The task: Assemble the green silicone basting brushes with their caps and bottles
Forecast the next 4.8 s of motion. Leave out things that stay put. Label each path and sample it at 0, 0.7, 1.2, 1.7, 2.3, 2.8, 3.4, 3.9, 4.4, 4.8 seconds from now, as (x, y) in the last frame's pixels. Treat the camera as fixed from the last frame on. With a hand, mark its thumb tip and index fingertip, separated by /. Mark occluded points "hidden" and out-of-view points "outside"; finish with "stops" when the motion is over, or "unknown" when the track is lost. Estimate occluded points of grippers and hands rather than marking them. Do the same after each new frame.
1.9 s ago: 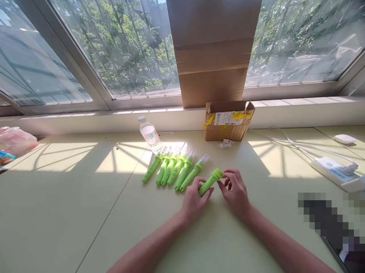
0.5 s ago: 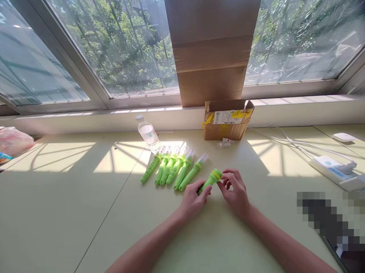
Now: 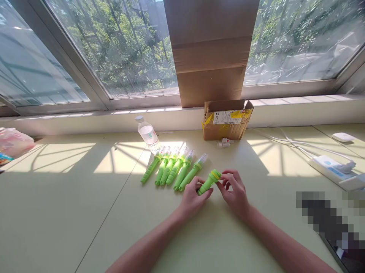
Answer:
left hand: (213, 190)/(207, 189) (210, 185)/(212, 195) (213, 188)/(207, 188) (213, 187)/(212, 198) (216, 191)/(208, 188) (215, 188)/(211, 191) (211, 184)/(211, 197) (214, 189)/(207, 189) (212, 185)/(213, 193) (214, 188)/(206, 186)

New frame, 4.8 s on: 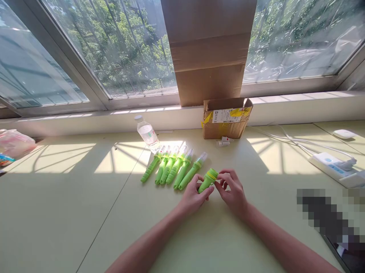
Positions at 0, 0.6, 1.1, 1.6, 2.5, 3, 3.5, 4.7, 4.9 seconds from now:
green silicone basting brush: (208, 182) (208, 183) (207, 183) (206, 187) (205, 189) (206, 187) (205, 187) (205, 190) (205, 190)
left hand: (214, 187)/(206, 185) (211, 184)/(212, 190) (213, 186)/(205, 185) (210, 181)/(212, 187) (212, 184)/(208, 188) (211, 182)/(213, 194) (216, 189)/(208, 188) (214, 185)/(214, 191) (214, 186)/(211, 188)

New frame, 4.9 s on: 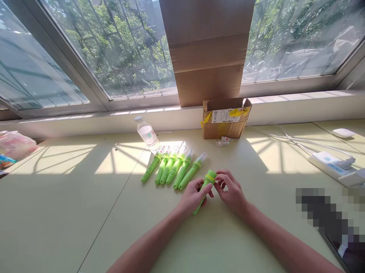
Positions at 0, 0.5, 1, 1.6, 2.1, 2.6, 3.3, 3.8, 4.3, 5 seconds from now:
left hand: (214, 185)/(211, 187) (215, 186)/(208, 189) (212, 181)/(214, 192) (212, 184)/(208, 186) (210, 181)/(212, 188) (210, 181)/(207, 181) (213, 183)/(209, 183) stops
right hand: (216, 181)/(216, 182) (216, 182)/(216, 182) (217, 180)/(216, 181) (217, 181)/(216, 182) (217, 182)/(215, 183) (215, 181)/(213, 177) (219, 169)/(218, 160) (228, 149)/(225, 143) (233, 145)/(231, 138) (236, 147)/(236, 145)

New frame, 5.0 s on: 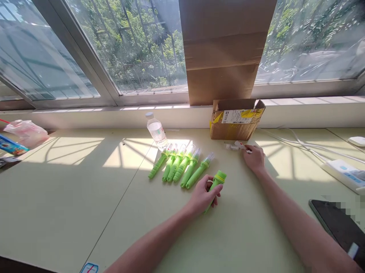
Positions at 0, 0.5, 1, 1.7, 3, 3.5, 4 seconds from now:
clear plastic brush cap: (235, 146) (238, 152) (225, 168) (222, 169) (231, 164) (233, 167) (233, 164)
left hand: (224, 185)/(219, 186) (224, 186)/(219, 186) (224, 187)/(217, 187) (223, 186)/(214, 186) (221, 186)/(219, 176) (224, 187)/(224, 179) (222, 185)/(220, 179)
right hand: (244, 149)/(244, 148) (251, 146)/(248, 150) (226, 155)/(229, 165) (221, 159)/(228, 171) (233, 151)/(236, 162) (223, 158)/(229, 165) (234, 159)/(228, 154)

